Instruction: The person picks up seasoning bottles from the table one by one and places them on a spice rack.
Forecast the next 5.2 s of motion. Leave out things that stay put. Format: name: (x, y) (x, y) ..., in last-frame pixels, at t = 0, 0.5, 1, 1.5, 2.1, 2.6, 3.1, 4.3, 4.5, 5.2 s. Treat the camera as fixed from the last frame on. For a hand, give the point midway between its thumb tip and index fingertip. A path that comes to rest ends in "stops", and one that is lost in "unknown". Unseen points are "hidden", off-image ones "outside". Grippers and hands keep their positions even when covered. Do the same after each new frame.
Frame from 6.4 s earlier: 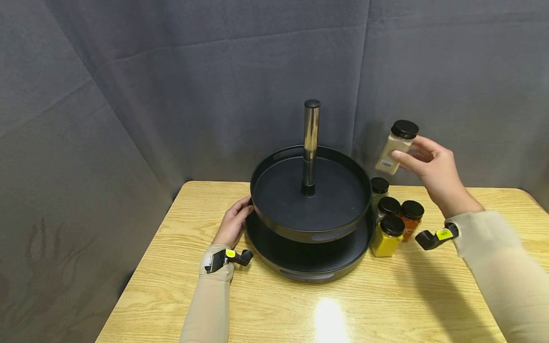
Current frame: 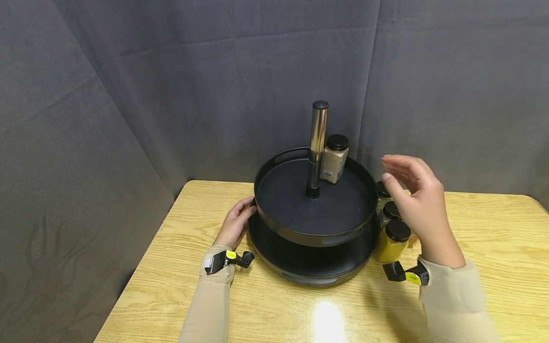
red spice jar with black lid: hidden (415, 226) (415, 226) (415, 226) (415, 226) (415, 225) (415, 225) (416, 224) (419, 222) (430, 209)
right hand: (379, 168) (397, 176) (411, 185) (416, 197) (409, 210) (406, 221) (401, 224) (404, 223) (406, 220) (418, 206)

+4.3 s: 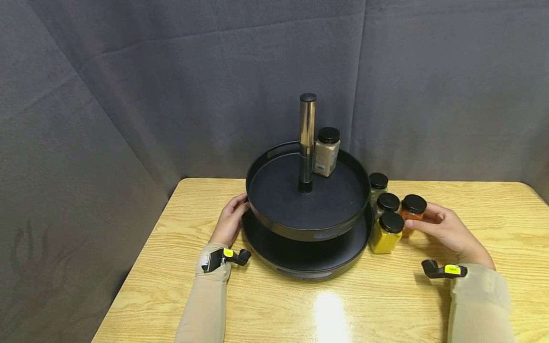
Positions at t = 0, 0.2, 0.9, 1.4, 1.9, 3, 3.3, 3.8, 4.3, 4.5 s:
red spice jar with black lid: (410, 215) (412, 213) (423, 200) (425, 188) (420, 178) (401, 172) (395, 172) (393, 167) (373, 159) (365, 157)
right hand: (398, 215) (400, 212) (411, 198) (414, 186) (409, 176) (392, 171) (386, 171) (382, 165) (364, 157) (357, 155)

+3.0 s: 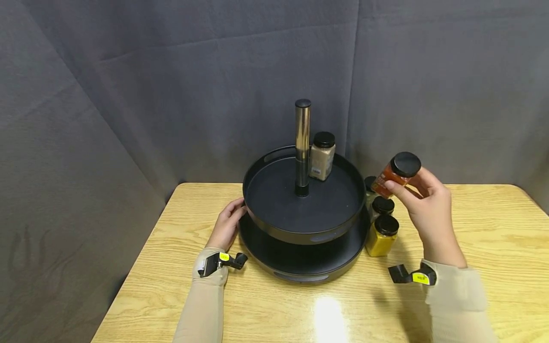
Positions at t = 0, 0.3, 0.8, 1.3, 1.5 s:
red spice jar with black lid: (395, 175) (388, 175) (387, 171) (367, 162) (360, 160)
right hand: (386, 174) (380, 174) (377, 168) (359, 161) (352, 159)

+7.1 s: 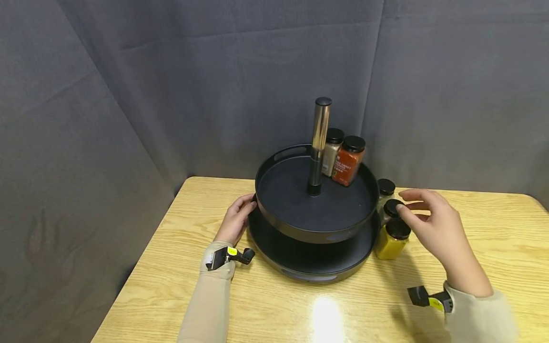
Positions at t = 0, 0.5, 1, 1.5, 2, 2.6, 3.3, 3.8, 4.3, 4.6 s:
right hand: (393, 199) (389, 213) (387, 219) (386, 226) (385, 228) (383, 233) (382, 238) (381, 236) (381, 236) (385, 236)

